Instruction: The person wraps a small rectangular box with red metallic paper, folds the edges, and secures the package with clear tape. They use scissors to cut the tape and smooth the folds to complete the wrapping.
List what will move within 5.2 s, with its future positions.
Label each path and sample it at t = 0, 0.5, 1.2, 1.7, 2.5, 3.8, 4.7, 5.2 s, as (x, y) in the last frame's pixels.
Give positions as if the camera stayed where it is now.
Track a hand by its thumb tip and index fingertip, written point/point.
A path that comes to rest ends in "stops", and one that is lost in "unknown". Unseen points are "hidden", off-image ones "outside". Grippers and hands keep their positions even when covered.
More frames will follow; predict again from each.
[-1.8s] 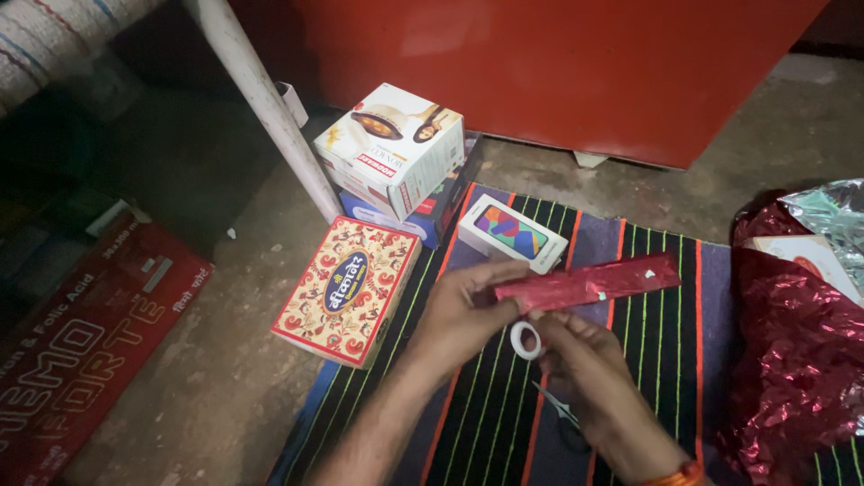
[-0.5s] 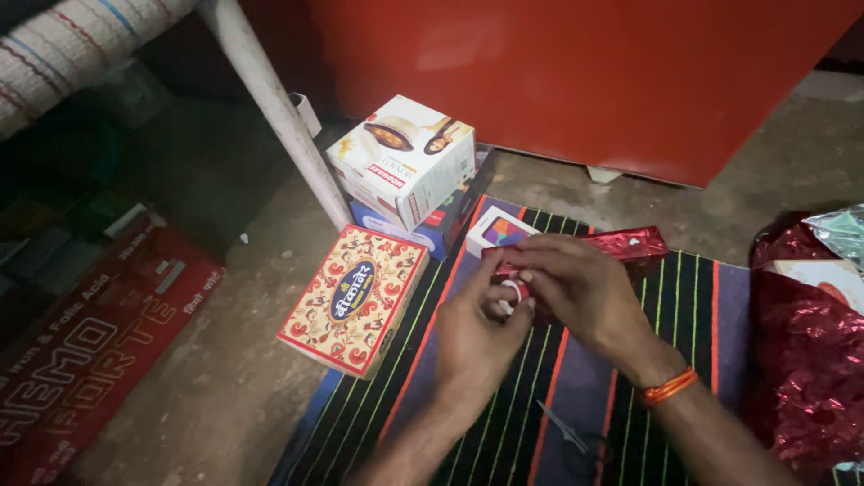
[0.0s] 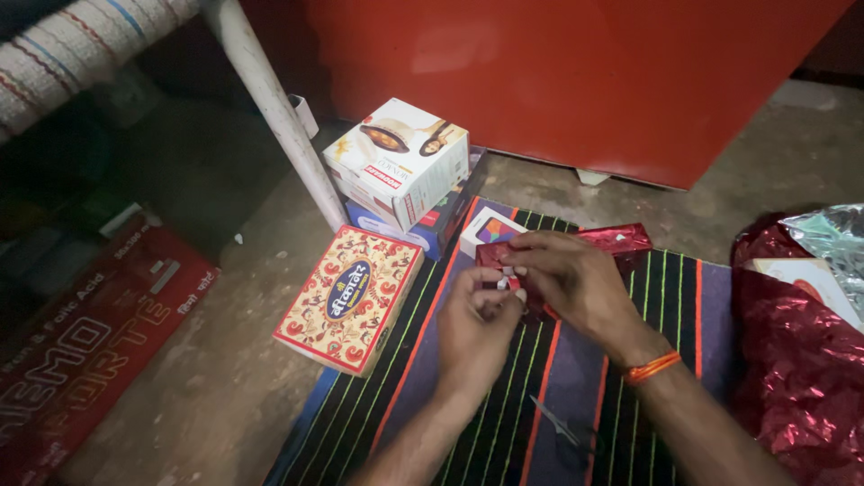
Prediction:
red foil-wrapped box: (574, 248) (574, 253) (570, 259) (568, 259) (467, 279) (457, 282) stops
small roll of clear tape: (509, 286) (510, 290) (510, 288) (512, 299) (433, 309) (425, 310) stops
small scissors: (563, 428) (563, 428) (563, 428) (563, 428) (563, 428) (562, 423) (569, 429) (509, 331)
left hand: (518, 293)/(503, 279) (519, 296)/(509, 281) (517, 289)/(515, 280) (511, 285)/(512, 282) (425, 288)/(429, 286) (417, 289)/(420, 285) stops
right hand: (526, 275)/(508, 255) (525, 273)/(512, 256) (524, 272)/(512, 255) (527, 276)/(511, 249) (432, 283)/(414, 247) (573, 443)/(579, 444) (572, 439)/(580, 429) (522, 354)/(538, 363)

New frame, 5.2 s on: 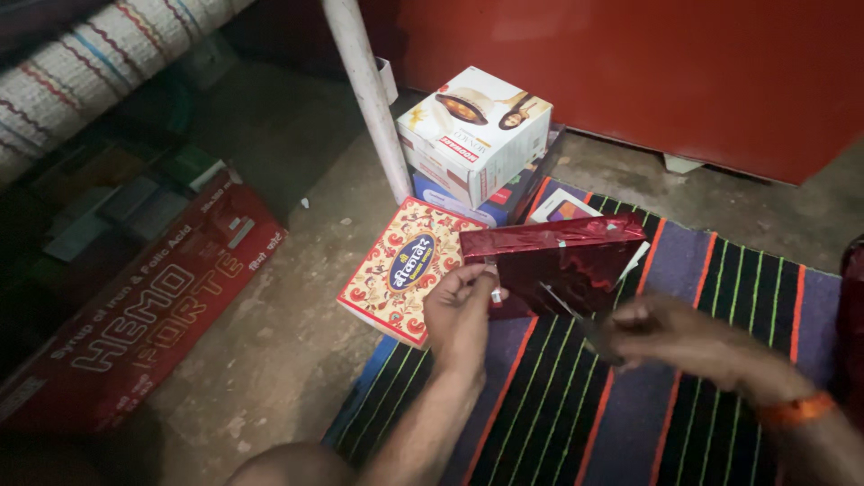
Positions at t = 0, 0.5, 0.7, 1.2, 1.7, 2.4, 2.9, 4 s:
small roll of clear tape: (498, 294) (490, 300) (494, 299) (492, 301) (493, 303) (493, 308) (496, 312) (500, 313)
small scissors: (583, 324) (547, 295) (543, 291) (540, 291) (539, 290) (539, 289) (586, 364) (579, 380)
left hand: (489, 274)/(493, 269) (485, 280)/(490, 275) (487, 280)/(493, 277) (487, 279)/(494, 281) (487, 280)/(495, 282) (487, 290)/(493, 288) (491, 290)/(496, 294) (495, 291)/(501, 292)
right hand: (598, 349)/(611, 361) (558, 316)/(596, 330) (550, 311)/(589, 324) (543, 308)/(583, 318) (544, 301)/(582, 313) (543, 307)/(582, 316) (590, 389)/(605, 385) (493, 274)/(489, 235)

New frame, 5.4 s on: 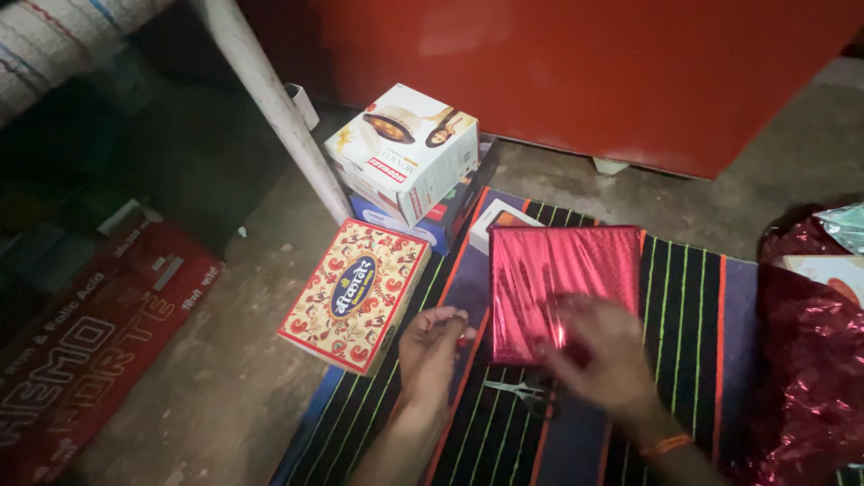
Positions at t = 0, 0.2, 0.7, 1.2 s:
small roll of clear tape: (464, 335) (466, 337) (475, 315) (482, 322)
left hand: (461, 316)/(454, 312) (465, 318)/(456, 312) (492, 324)/(468, 301) (494, 320)/(465, 307)
right hand: (542, 347)/(552, 313) (629, 306)/(662, 270) (612, 330)/(632, 296) (611, 340)/(641, 298)

